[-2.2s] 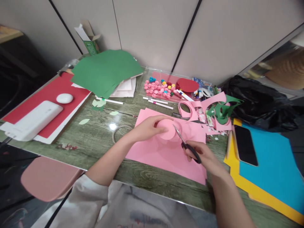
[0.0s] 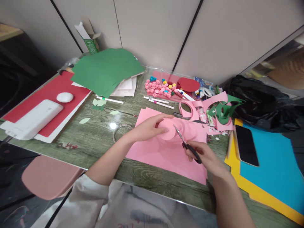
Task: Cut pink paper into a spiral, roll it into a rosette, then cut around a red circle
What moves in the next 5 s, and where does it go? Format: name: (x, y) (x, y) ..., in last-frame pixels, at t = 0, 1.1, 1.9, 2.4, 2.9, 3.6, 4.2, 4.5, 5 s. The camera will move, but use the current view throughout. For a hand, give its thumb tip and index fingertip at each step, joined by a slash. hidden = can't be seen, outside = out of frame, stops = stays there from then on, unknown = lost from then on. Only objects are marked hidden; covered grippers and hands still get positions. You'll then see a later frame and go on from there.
left hand: (166, 129)/(175, 117) (166, 132)/(178, 123) (165, 129)/(176, 121) (166, 134)/(180, 125) (165, 130)/(176, 121) (166, 134)/(179, 126) (165, 130)/(175, 123) (165, 129)/(175, 122) (167, 135)/(177, 127)

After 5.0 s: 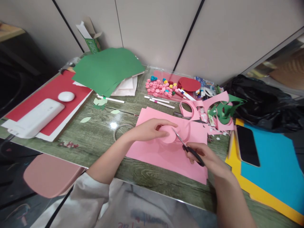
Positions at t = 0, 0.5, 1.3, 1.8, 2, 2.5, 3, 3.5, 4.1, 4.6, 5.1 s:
left hand: (168, 134)/(178, 127) (165, 132)/(176, 124) (168, 132)/(178, 126) (167, 131)/(175, 123) (167, 129)/(175, 121) (168, 131)/(178, 123) (168, 131)/(179, 123) (167, 128)/(176, 121) (167, 132)/(178, 126) (167, 129)/(176, 122) (167, 130)/(176, 124)

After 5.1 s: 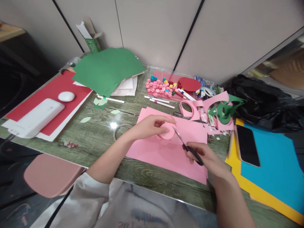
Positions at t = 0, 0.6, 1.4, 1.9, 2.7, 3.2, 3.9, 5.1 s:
pink paper circle with spiral strip: (168, 131) (168, 131) (170, 125) (172, 127) (169, 127) (171, 128) (170, 128) (170, 131)
left hand: (167, 130)/(176, 124) (167, 131)/(176, 124) (169, 127)/(174, 116) (169, 130)/(177, 120) (166, 128)/(176, 119) (168, 128)/(175, 121) (166, 127)/(174, 121) (167, 128)/(175, 124)

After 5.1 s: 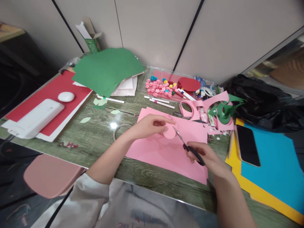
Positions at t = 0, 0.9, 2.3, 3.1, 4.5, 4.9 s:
pink paper circle with spiral strip: (170, 131) (173, 125) (170, 127) (175, 125) (173, 123) (174, 126)
left hand: (167, 128)/(175, 124) (171, 125)/(175, 116) (168, 126)/(177, 119) (173, 127)/(177, 118) (172, 125)/(174, 115) (172, 128)/(176, 119)
right hand: (185, 151)/(191, 159) (187, 148)/(190, 154) (186, 150)/(190, 156) (186, 148)/(186, 152) stops

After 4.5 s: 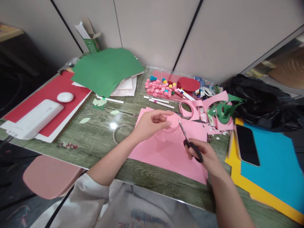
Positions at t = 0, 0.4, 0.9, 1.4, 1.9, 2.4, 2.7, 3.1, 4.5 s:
left hand: (171, 125)/(173, 115) (171, 128)/(176, 119) (168, 128)/(176, 120) (170, 127)/(175, 116) (174, 127)/(175, 118) (172, 126)/(176, 118) (170, 124)/(176, 119) (173, 126)/(175, 115) (168, 128)/(177, 123)

